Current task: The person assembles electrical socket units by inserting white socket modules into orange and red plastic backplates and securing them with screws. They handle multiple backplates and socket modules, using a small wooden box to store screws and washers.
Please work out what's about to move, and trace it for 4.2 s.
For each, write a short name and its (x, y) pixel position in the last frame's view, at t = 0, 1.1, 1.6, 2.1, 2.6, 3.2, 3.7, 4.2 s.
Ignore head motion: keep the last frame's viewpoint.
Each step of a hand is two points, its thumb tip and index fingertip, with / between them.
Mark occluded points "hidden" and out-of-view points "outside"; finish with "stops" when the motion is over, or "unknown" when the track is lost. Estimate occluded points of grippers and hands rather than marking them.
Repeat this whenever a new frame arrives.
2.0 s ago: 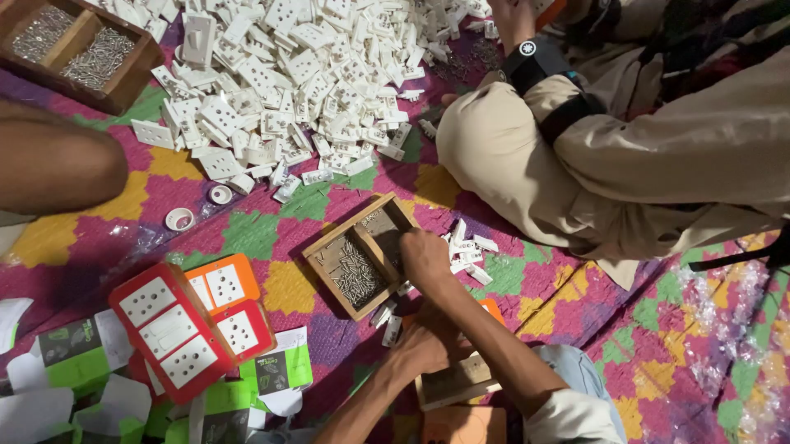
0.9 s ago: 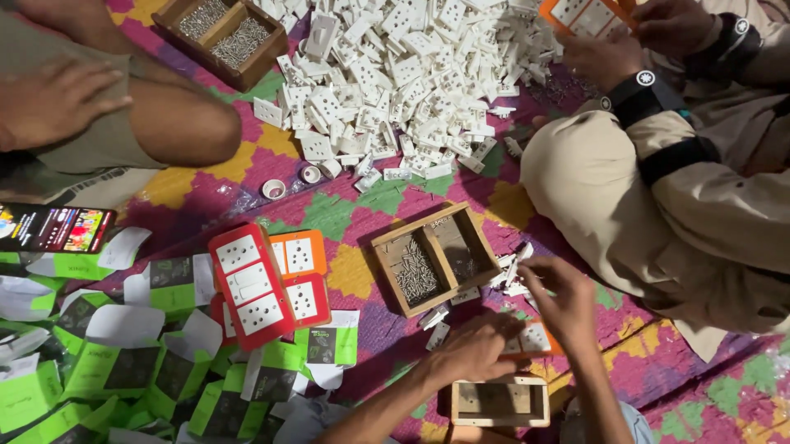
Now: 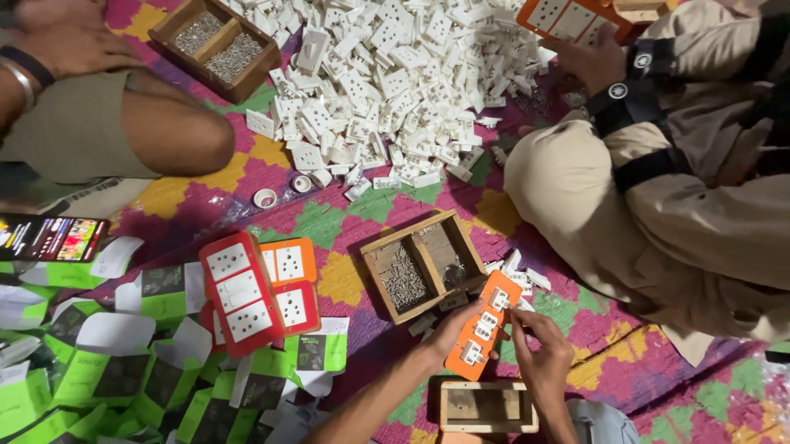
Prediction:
orange backplate with white socket modules: (484, 326) (474, 338) (476, 340) (475, 341) (475, 339) (474, 338) (467, 329) (469, 330)
left hand: (478, 302)/(502, 315) (461, 313)/(489, 331) (464, 313)/(490, 335) (463, 313)/(490, 338) (462, 311)/(491, 336) (460, 309)/(490, 332) (449, 301)/(483, 318) (451, 302)/(487, 318)
right hand: (515, 321)/(515, 310) (502, 325)/(506, 318) (504, 326)/(508, 321) (504, 325)/(508, 320) (503, 324)/(507, 318) (502, 328)/(506, 320) (485, 336)/(493, 320) (487, 334)/(503, 316)

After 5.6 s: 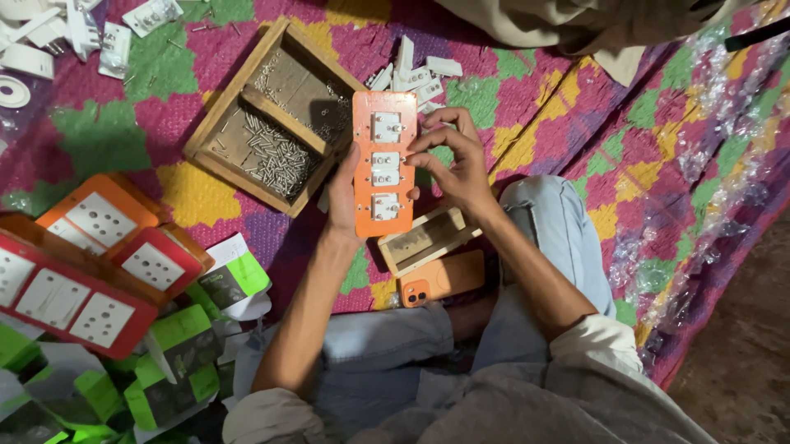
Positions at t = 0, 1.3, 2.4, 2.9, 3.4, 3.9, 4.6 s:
orange backplate with white socket modules: (385, 164) (381, 162) (412, 171) (423, 174) (410, 178) (397, 194) (401, 191)
left hand: (348, 144)/(396, 136) (354, 137)/(397, 134) (413, 149)/(405, 135) (429, 153)/(416, 151) (420, 166)/(408, 147) (405, 167)/(398, 152) (407, 167)/(400, 152)
right hand: (405, 161)/(411, 140) (403, 153)/(408, 130) (426, 160)/(430, 125) (304, 164)/(280, 150) (313, 172)/(282, 160) (442, 165)/(437, 157) (424, 166)/(422, 157)

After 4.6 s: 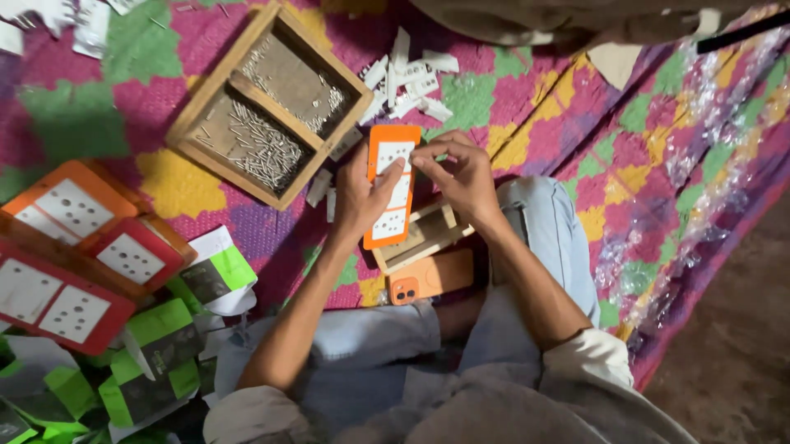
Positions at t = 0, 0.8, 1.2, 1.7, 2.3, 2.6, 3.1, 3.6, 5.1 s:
orange backplate with white socket modules: (393, 186) (396, 179) (395, 177) (399, 180) (394, 179) (436, 160) (446, 187) (468, 201) (444, 172)
left hand: (399, 163)/(393, 147) (406, 156)/(401, 137) (405, 153)/(398, 141) (410, 158)/(404, 138) (394, 152)/(383, 132) (431, 195)/(400, 132) (426, 217)/(426, 151) (457, 234)/(440, 166) (416, 192)/(423, 143)
right hand: (417, 162)/(415, 153) (424, 157)/(421, 150) (421, 153)/(417, 148) (422, 152)/(425, 126) (418, 158)/(412, 148) (454, 135)/(447, 122) (447, 157)/(442, 145) (454, 167)/(450, 154) (369, 95)/(361, 89)

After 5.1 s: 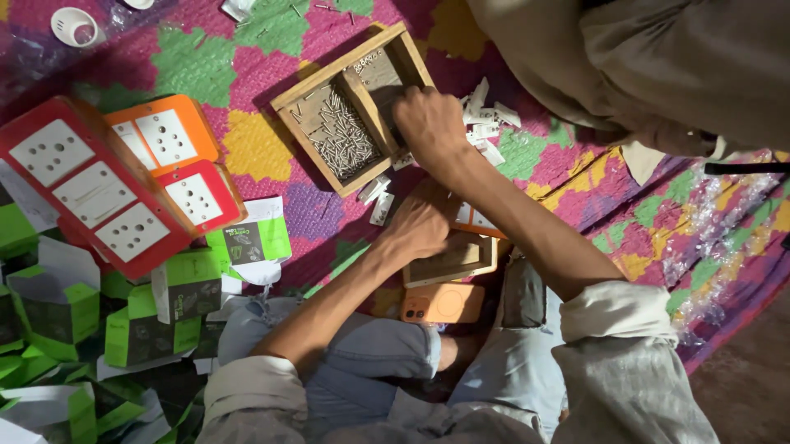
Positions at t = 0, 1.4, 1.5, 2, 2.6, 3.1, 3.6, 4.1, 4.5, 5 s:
orange backplate with white socket modules: (469, 213) (460, 154) (444, 148) (435, 145) (437, 146) (450, 146) (454, 148) (453, 149) (453, 148) (443, 140)
left hand: (438, 224)/(458, 182) (423, 176)/(459, 180) (412, 165)/(455, 181) (403, 159)/(448, 162) (404, 158)/(445, 159) (415, 157)/(451, 154) (417, 159)/(453, 151) (416, 157)/(457, 154) (415, 159)/(458, 154) (403, 154)/(449, 147)
right hand: (425, 127)/(419, 120) (563, 187)/(562, 178) (517, 193)/(517, 182) (466, 195)/(465, 185) (456, 193)/(460, 181) (460, 189)/(466, 186) (459, 193)/(464, 189) (458, 196)/(463, 191) (459, 197)/(466, 184) (446, 211)/(460, 180)

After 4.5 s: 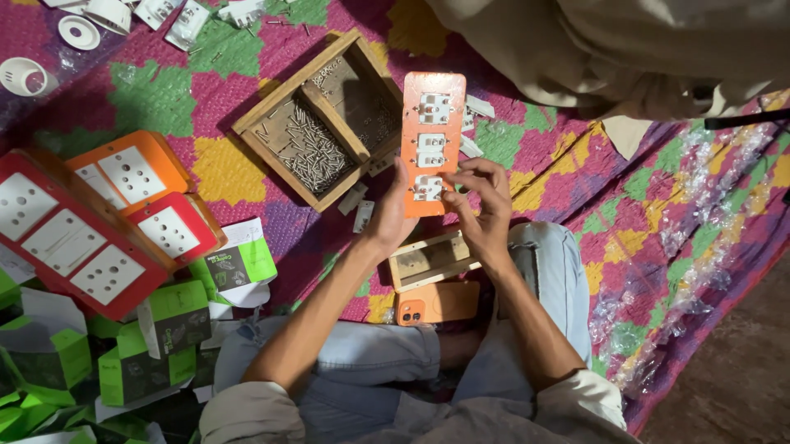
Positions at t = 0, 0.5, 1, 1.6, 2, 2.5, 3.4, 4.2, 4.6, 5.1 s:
orange backplate with white socket modules: (431, 146) (420, 139) (420, 136) (415, 137) (415, 138) (421, 135) (426, 127) stops
left hand: (393, 161)/(438, 150) (381, 158)/(428, 144) (381, 157)/(430, 145) (378, 155)/(428, 143) (378, 149)/(436, 146) (382, 152)/(431, 139) (393, 138)/(442, 129) (393, 140)/(445, 131) (392, 140)/(438, 125) (392, 138)/(426, 121)
right hand: (443, 194)/(448, 180) (432, 210)/(442, 177) (430, 204)/(441, 193) (428, 206)/(440, 186) (428, 205)/(444, 177) (431, 199)/(449, 187) (440, 189)/(448, 166) (437, 191)/(453, 164) (436, 189)/(445, 164) (426, 182)/(437, 160)

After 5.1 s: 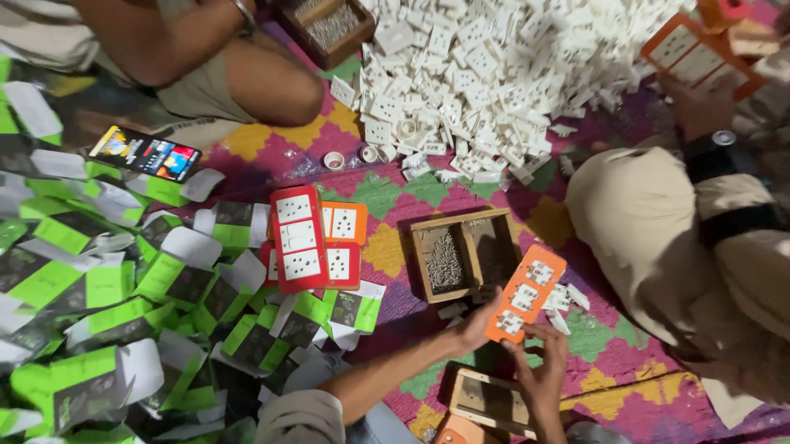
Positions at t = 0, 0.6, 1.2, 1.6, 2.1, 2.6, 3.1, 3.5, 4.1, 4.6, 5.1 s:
orange backplate with white socket modules: (526, 296) (462, 370) (443, 353) (444, 349) (458, 356) (455, 363) (466, 368) (471, 367) (473, 328) (472, 360) (482, 360)
left hand: (495, 292)/(526, 296) (449, 408)/(433, 347) (418, 363)/(422, 334) (406, 352)/(411, 325) (422, 362)/(426, 335) (412, 369)/(420, 351) (420, 366)/(420, 326) (424, 371)/(422, 327) (441, 357)/(439, 338) (452, 365)/(462, 348) (459, 385)/(488, 335)
right hand: (507, 345)/(525, 330) (516, 361)/(504, 348) (490, 355)/(494, 328) (484, 353)/(492, 324) (496, 359)/(508, 332) (511, 379)/(509, 375) (514, 365)/(522, 363) (518, 365)/(527, 364) (510, 369)/(512, 370) outside/(414, 432) (426, 437)/(426, 414)

